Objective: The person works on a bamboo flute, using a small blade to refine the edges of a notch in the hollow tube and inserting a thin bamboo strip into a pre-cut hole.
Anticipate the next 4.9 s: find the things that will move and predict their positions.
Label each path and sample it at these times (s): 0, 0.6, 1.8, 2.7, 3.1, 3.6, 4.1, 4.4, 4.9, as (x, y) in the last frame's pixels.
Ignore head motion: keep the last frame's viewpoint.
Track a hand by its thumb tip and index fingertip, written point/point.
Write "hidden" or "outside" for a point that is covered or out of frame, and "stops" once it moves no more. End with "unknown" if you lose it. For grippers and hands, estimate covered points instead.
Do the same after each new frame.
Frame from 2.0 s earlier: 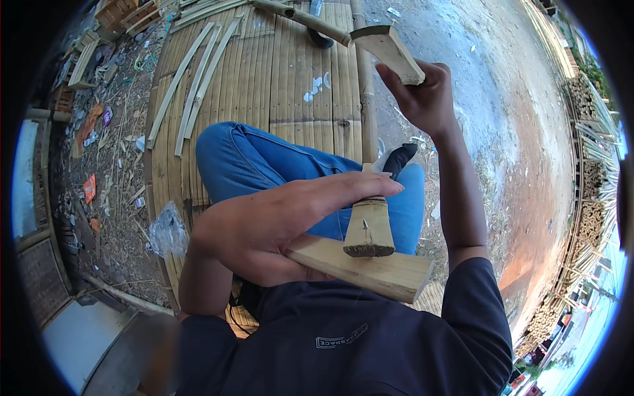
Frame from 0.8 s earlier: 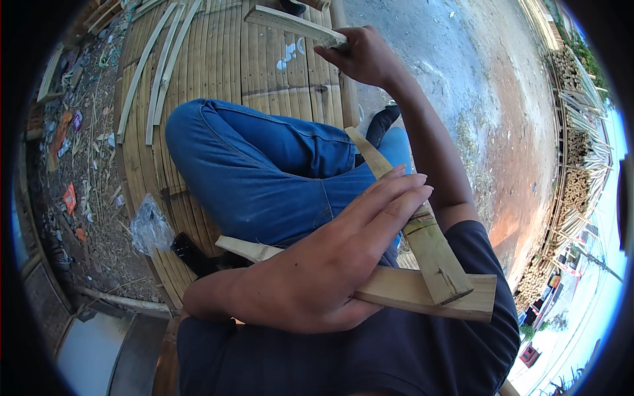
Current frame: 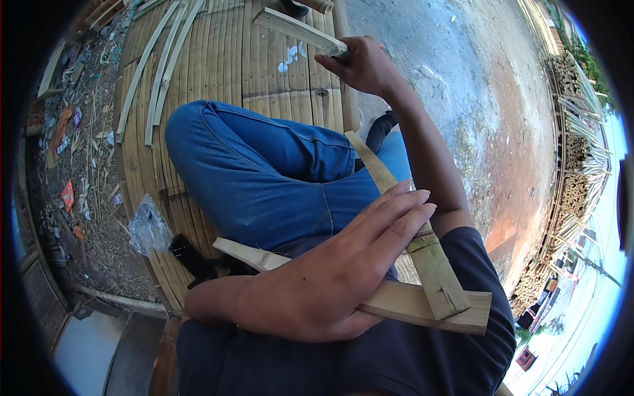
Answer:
flat bamboo strip: (300, 32) (283, 60) (330, 83) stops
pair of bamboo strips joined by a nail: (438, 295) (435, 282) (253, 101) (218, 20) (333, 141) (379, 202) (385, 207) (387, 203) (400, 220)
left hand: (395, 305)/(437, 204) (384, 292)/(421, 179) (252, 150)/(269, 91) (174, 91)/(227, 109) (326, 155)/(315, 160) (376, 206)/(354, 204) (382, 208)/(356, 214) (380, 202)/(356, 208) (399, 223)/(384, 196)
right hand: (316, 60)/(333, 59) (302, 77)/(310, 65) (281, 111)/(259, 77) (286, 45)/outside (345, 157)/(353, 142) (381, 200)/(388, 189) (385, 202)/(397, 195) (386, 226)/(394, 194) (398, 241)/(394, 210)

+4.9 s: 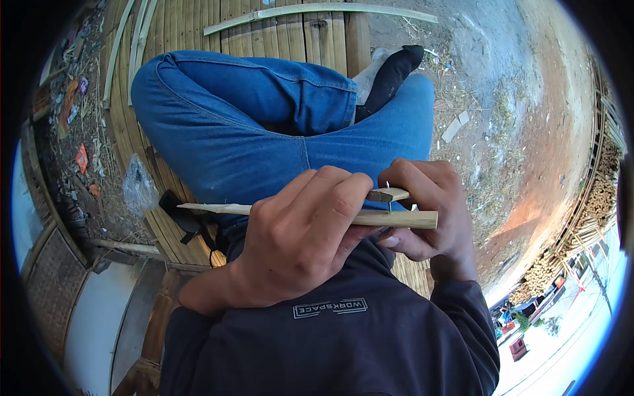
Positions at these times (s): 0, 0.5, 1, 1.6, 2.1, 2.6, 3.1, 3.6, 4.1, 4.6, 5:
pair of bamboo strips joined by a nail: (386, 216) (387, 222) (392, 216) (387, 227) (382, 229) (383, 221) (385, 228) (386, 246) (390, 248) (380, 237) (372, 237)
left hand: (384, 221)/(362, 176) (384, 233)/(366, 185) (382, 225)/(379, 186) (380, 234)/(374, 198) (374, 236)/(371, 201) (379, 233)/(371, 192) (378, 240)/(374, 200) (375, 255)/(371, 215) (379, 249)/(375, 218) (386, 243)/(368, 199) (376, 250)/(363, 199)
right hand: (374, 253)/(387, 191) (374, 252)/(383, 192) (372, 245)/(385, 191) (366, 251)/(380, 206) (361, 255)/(376, 208) (360, 264)/(382, 205) (356, 268)/(388, 211) (354, 276)/(384, 221) (354, 276)/(389, 224) (361, 280)/(385, 210) (351, 284)/(376, 205)

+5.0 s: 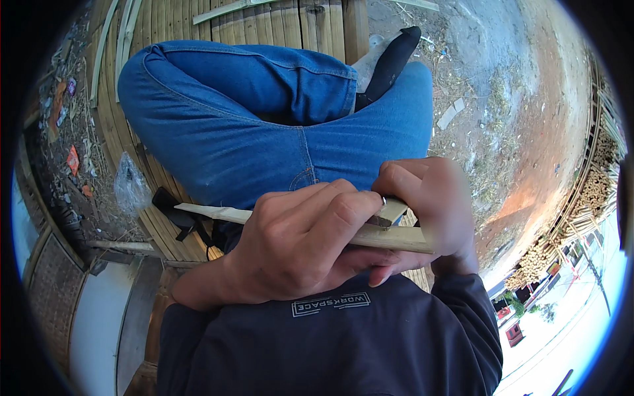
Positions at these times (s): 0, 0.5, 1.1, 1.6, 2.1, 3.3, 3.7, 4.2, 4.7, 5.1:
pair of bamboo strips joined by a nail: (382, 235) (375, 227) (300, 124) (219, 64) (223, 48) hidden outside outside outside outside
hollow bamboo tube with a notch: hidden hidden hidden hidden hidden (519, 148) (460, 47) outside outside outside
left hand: (386, 248)/(374, 196) (382, 250)/(368, 197) (283, 136)/(276, 127) (205, 75)/(211, 78) (208, 60)/(214, 64) unknown
right hand: (361, 284)/(384, 200) (351, 272)/(377, 199) (350, 78)/(335, 42) outside outside (457, 189)/(475, 170) (420, 116)/(439, 97) outside outside (324, 7)/outside

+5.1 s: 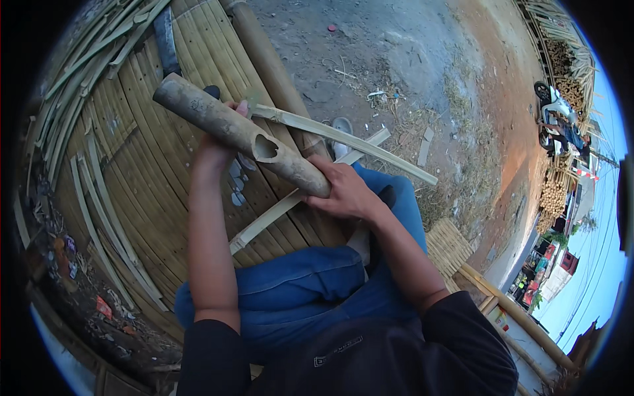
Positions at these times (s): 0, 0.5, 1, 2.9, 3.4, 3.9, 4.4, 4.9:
pair of bamboo strips joined by a nail: (255, 106) (247, 105) (342, 144) (280, 113) (277, 103) (275, 97) (277, 97) (322, 108)
hollow bamboo tube with a notch: (248, 139) (187, 238) (304, 138) (301, 104) (309, 100) (312, 94) (310, 96) (295, 103)
left hand: (244, 101)/(246, 112) (240, 102)/(241, 113) (275, 110)/(275, 117) (269, 107)/(273, 115) (269, 101)/(276, 108) stops
right hand: (308, 202)/(302, 167) (268, 265)/(248, 237) (330, 221)/(325, 182) (336, 162)/(341, 137) (334, 162)/(340, 138) (330, 159)/(340, 133) (330, 159)/(340, 135) (335, 162)/(339, 140)

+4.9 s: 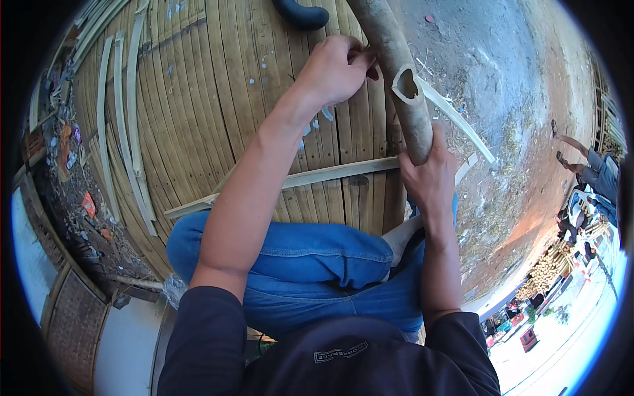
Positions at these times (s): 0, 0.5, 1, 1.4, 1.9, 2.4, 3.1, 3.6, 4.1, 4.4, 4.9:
pair of bamboo strips joined by a nail: (428, 92) (428, 88) (379, 56) (373, 54) (367, 55) (368, 56) (382, 60) (389, 59) (387, 53) (432, 84) (438, 89)
hollow bamboo tube with a notch: (398, 71) (395, 69) (418, 69) (409, 65) (392, 60) (394, 60) hidden outside (422, 50) (393, 55) (399, 67)
left hand: (378, 56)/(376, 67) (372, 59)/(371, 69) (370, 59)/(370, 68) (370, 54)/(367, 66) (369, 53)/(367, 62) (372, 54)/(370, 63) (366, 63)/(368, 70) (376, 59)/(377, 69) (377, 52)/(377, 64) (378, 53)/(376, 66) (373, 54)/(373, 69)

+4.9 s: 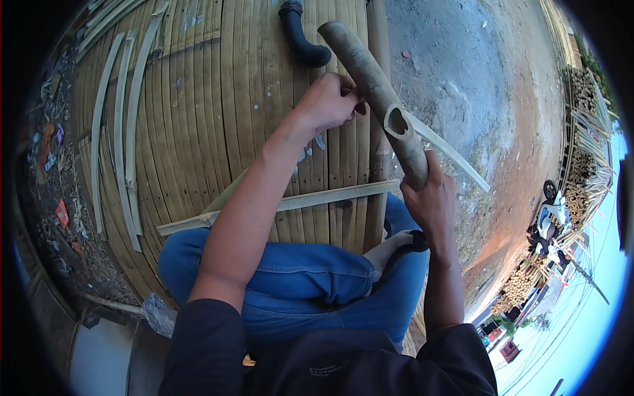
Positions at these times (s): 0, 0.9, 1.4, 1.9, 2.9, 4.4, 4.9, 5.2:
pair of bamboo strips joined by a nail: (416, 126) (380, 109) (382, 109) (380, 112) (374, 103) (406, 64) (434, 220) (394, 340)
hollow bamboo tube with a notch: (384, 106) (407, 112) (406, 110) (403, 118) (405, 110) (481, 105) (503, 179) (478, 256)
left hand: (364, 94)/(362, 106) (373, 106)/(369, 117) (374, 106)/(371, 118) (373, 109)/(373, 119) (373, 102)/(368, 114) (397, 67)/(387, 75) (412, 242)/(402, 222) (370, 353)/(372, 335)
right hand: (411, 181)/(422, 158) (417, 175)/(428, 162) (413, 177)/(420, 163) (410, 183)/(419, 172) (411, 179)/(422, 167) (463, 163)/(474, 144) (460, 252)/(470, 232) (421, 318)/(433, 305)

